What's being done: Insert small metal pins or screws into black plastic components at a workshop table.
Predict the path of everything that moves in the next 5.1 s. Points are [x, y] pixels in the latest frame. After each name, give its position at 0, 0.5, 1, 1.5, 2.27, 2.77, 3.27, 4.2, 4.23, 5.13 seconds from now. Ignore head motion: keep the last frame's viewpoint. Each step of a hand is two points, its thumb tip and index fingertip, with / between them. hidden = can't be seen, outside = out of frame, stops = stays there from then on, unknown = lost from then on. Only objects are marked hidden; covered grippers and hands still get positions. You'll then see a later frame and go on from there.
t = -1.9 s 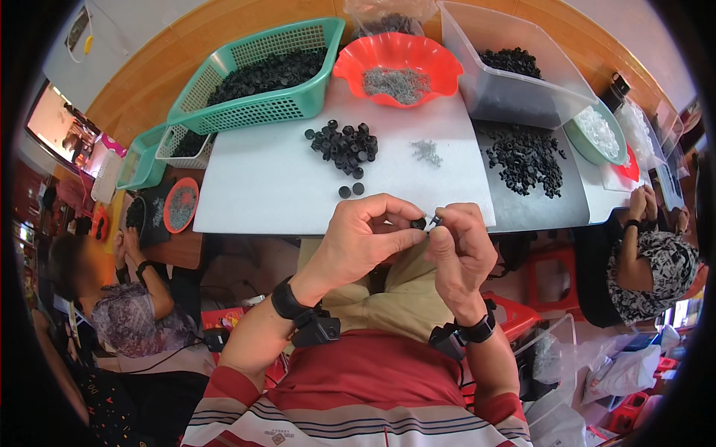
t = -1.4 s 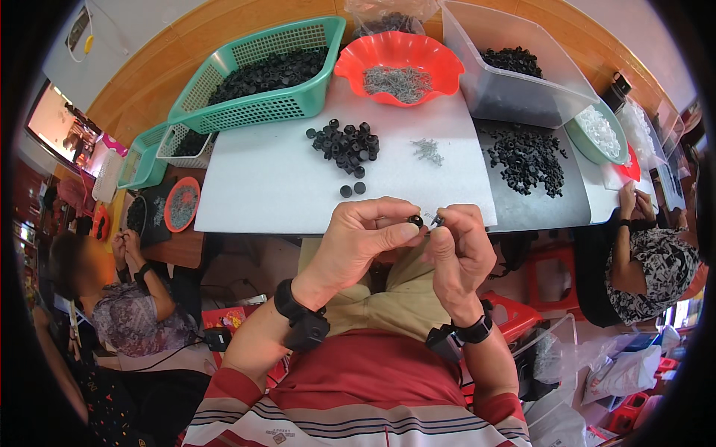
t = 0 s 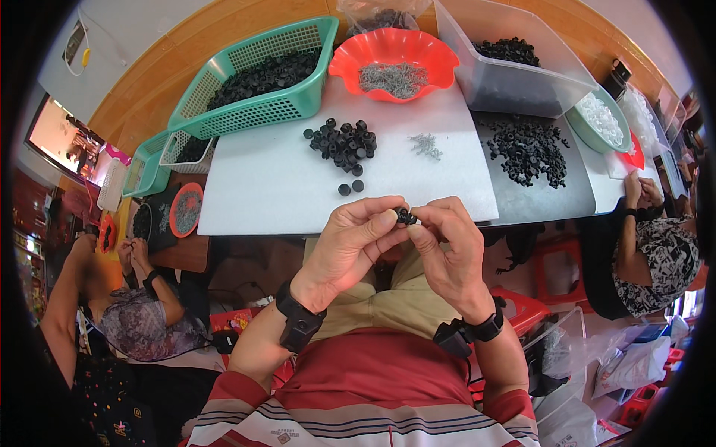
black round plastic cap: [401, 215] [403, 219] [407, 222] [410, 226] [419, 223] [417, 231] [417, 246] [379, 220] [372, 214] hidden
left hand: [386, 215]/[399, 200] [390, 219]/[400, 204] [395, 225]/[404, 212] [398, 230]/[406, 217] [409, 233]/[418, 212] [405, 235]/[411, 220] [410, 247]/[408, 230] [376, 229]/[376, 213] [369, 223]/[369, 207] [140, 401]/[106, 384]
right hand: [411, 228]/[414, 212] [411, 230]/[414, 213] [414, 230]/[416, 214] [415, 233]/[417, 219] [419, 229]/[427, 219] [416, 240]/[417, 216] [418, 254]/[413, 236] [398, 250]/[401, 226] [401, 248]/[404, 224] [426, 222]/[426, 210]

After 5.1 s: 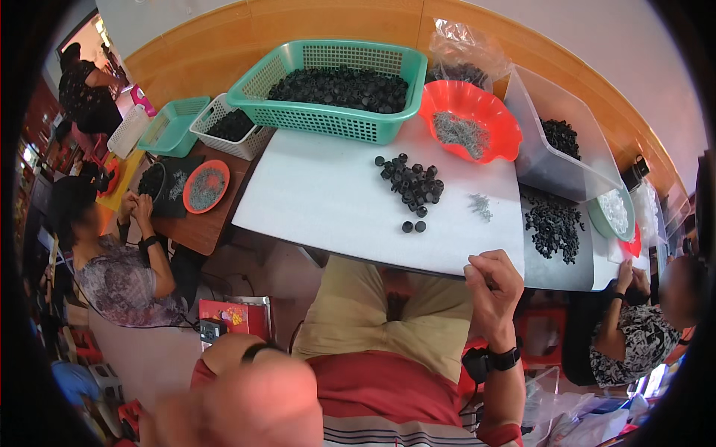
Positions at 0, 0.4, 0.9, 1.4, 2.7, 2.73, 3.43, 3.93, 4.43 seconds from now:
right hand: [467, 271]/[471, 261] [464, 271]/[468, 261] [441, 243]/[439, 231] [435, 220]/[422, 203] [449, 221]/[437, 202] [448, 221]/[436, 202] [436, 223]/[434, 208] [437, 223]/[442, 216] [437, 220]/[433, 208]

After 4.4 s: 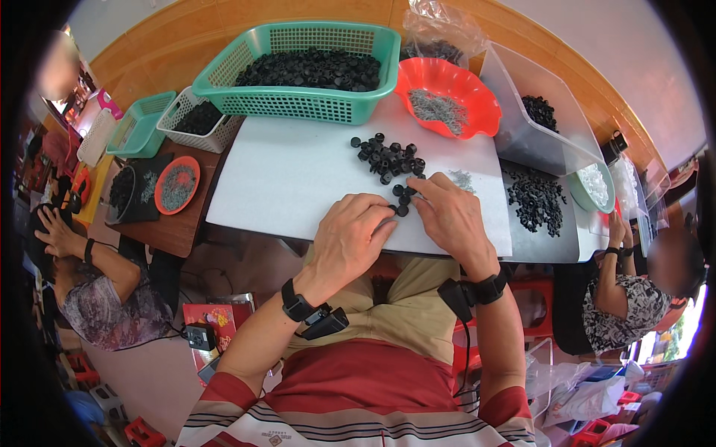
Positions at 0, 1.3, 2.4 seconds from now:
left hand: [390, 225]/[389, 215] [411, 236]/[415, 227] [416, 244]/[416, 233]
right hand: [421, 200]/[415, 186] [416, 240]/[420, 227] [478, 197]/[478, 195]

